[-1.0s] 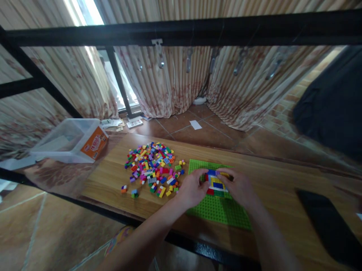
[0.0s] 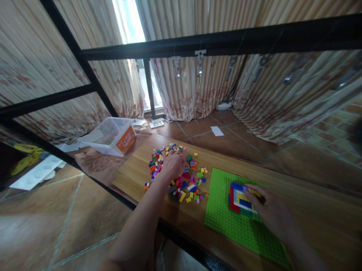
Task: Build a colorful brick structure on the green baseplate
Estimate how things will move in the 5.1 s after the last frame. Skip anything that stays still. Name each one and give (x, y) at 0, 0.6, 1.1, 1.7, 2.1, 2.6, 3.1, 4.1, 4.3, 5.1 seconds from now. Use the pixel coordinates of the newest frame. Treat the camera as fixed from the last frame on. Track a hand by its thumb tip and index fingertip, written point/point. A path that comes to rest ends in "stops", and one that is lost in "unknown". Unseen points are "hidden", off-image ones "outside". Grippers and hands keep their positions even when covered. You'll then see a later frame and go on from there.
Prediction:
dark green brick: hidden hidden (233, 190) (271, 195) (265, 193) (244, 194) (244, 195) hidden hidden (246, 196)
left hand: (183, 162)/(185, 164) (189, 157)/(192, 157) (237, 190)/(235, 193) (242, 194)/(237, 196) (237, 194)/(235, 193) (236, 196)/(235, 195) (235, 196)/(236, 198) (238, 202)/(243, 199) (237, 203)/(242, 198) (197, 161)/(200, 158)
right hand: (246, 191)/(243, 188) (245, 191)/(243, 188) (239, 193)/(233, 184) (272, 201)/(267, 193) (266, 199)/(266, 195) (241, 199)/(247, 201) (250, 196)/(249, 195) (246, 189)/(250, 186) (246, 189)/(250, 187) (273, 189)/(264, 187)

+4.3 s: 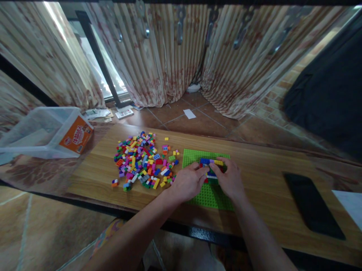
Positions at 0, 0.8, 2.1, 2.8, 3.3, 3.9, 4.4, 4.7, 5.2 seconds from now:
lime green brick: hidden hidden (190, 162) (218, 162) (226, 165) (218, 166) stops
light blue brick: hidden hidden hidden hidden hidden (177, 154) (189, 162) (197, 162) (206, 168)
left hand: (205, 176)/(210, 171) (167, 146)/(170, 143) (187, 165)/(190, 163) (171, 154)/(172, 157) (159, 158)/(159, 160) (176, 154)/(177, 156) (192, 165)/(194, 165) (196, 164)/(199, 165) (207, 168)/(209, 169)
right hand: (212, 163)/(215, 160) (231, 157)/(225, 157) (224, 160)/(223, 158) (214, 167)/(217, 159) (230, 161)/(229, 156) (222, 167)/(217, 165) (222, 168)/(217, 163) (223, 166)/(220, 164) (224, 166)/(220, 166)

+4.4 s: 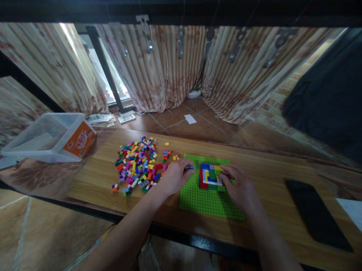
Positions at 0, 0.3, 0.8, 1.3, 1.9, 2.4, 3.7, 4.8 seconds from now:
light blue brick: (189, 168) (198, 168) (206, 173) (207, 172) (208, 171) hidden (205, 173) (205, 173)
left hand: (192, 170)/(194, 170) (196, 170)/(199, 171) (207, 174)/(209, 175) (207, 173)/(209, 175) (207, 174)/(209, 174) (208, 174)/(210, 176) (201, 168)/(203, 163) (204, 173)/(204, 167)
right hand: (222, 174)/(217, 169) (223, 172)/(220, 170) (224, 172)/(220, 172) (223, 173)/(220, 171) (222, 169)/(222, 165) (216, 166)/(215, 166) (222, 170)/(218, 168) (219, 175)/(218, 171)

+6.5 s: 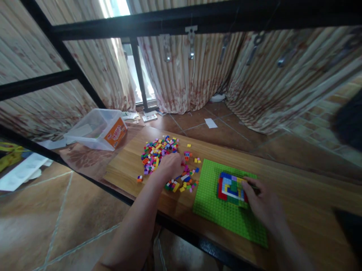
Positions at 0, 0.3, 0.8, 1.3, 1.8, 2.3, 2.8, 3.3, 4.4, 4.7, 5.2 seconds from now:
red brick: hidden (199, 163) (226, 185) (227, 185) (228, 186) (228, 186) (227, 186) hidden (228, 187) stops
left hand: (182, 167)/(184, 167) (203, 167)/(206, 168) (228, 190)/(227, 191) (228, 188)/(227, 180) (225, 189)/(229, 187) (226, 190)/(229, 188) (225, 190)/(228, 183) (228, 190)/(230, 191) (146, 165)/(143, 164) (148, 164)/(145, 166) (208, 176)/(204, 179)
right hand: (243, 181)/(242, 180) (257, 178)/(251, 176) (247, 179)/(241, 177) (247, 180)/(240, 178) (246, 180)/(240, 178) (246, 181)/(240, 179) (234, 184)/(241, 171) (231, 183)/(238, 174) (239, 182)/(242, 177) (243, 180)/(247, 176) (242, 188)/(240, 179)

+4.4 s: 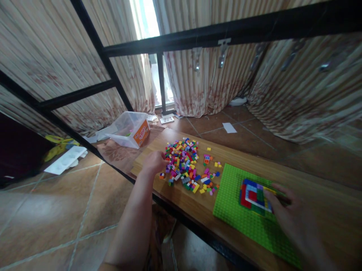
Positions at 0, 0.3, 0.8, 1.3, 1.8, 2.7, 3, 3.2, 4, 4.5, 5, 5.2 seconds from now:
orange brick: hidden hidden (234, 179) (269, 203) (271, 201) (266, 200) stops
left hand: (168, 163)/(165, 162) (169, 163)/(167, 164) (234, 179)/(228, 182) (273, 205)/(270, 207) (239, 186)/(242, 184) (243, 191)/(246, 189) (243, 192)/(246, 189) (243, 192)/(246, 189) (207, 176)/(209, 178) (181, 178)/(185, 175) (194, 186)/(201, 185) (193, 190)/(201, 189)
right hand: (265, 191)/(269, 187) (271, 190)/(275, 186) (271, 197)/(269, 188) (267, 209)/(262, 199) (270, 204)/(268, 200) (271, 193)/(271, 190) (267, 193)/(270, 190) (266, 193)/(269, 190) (276, 195)/(274, 193) (280, 194)/(277, 194) stops

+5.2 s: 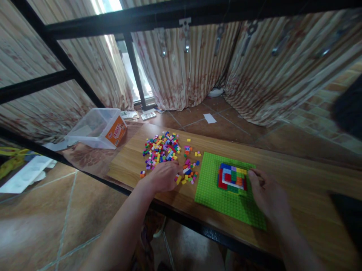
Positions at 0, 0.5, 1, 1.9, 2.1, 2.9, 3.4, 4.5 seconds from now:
yellow brick: hidden (207, 170) (235, 170) hidden hidden (254, 179) (249, 179) (246, 178)
left hand: (175, 183)/(183, 180) (207, 176)/(205, 170) (234, 170)/(233, 170) (222, 162)/(221, 171) (221, 161)/(219, 173) (191, 151)/(184, 154) stops
right hand: (250, 172)/(248, 172) (248, 171)/(242, 168) (234, 174)/(231, 172) (224, 171)/(217, 171) (223, 171)/(217, 172) (252, 180)/(252, 182) (249, 181)/(246, 178) (246, 179)/(242, 176)

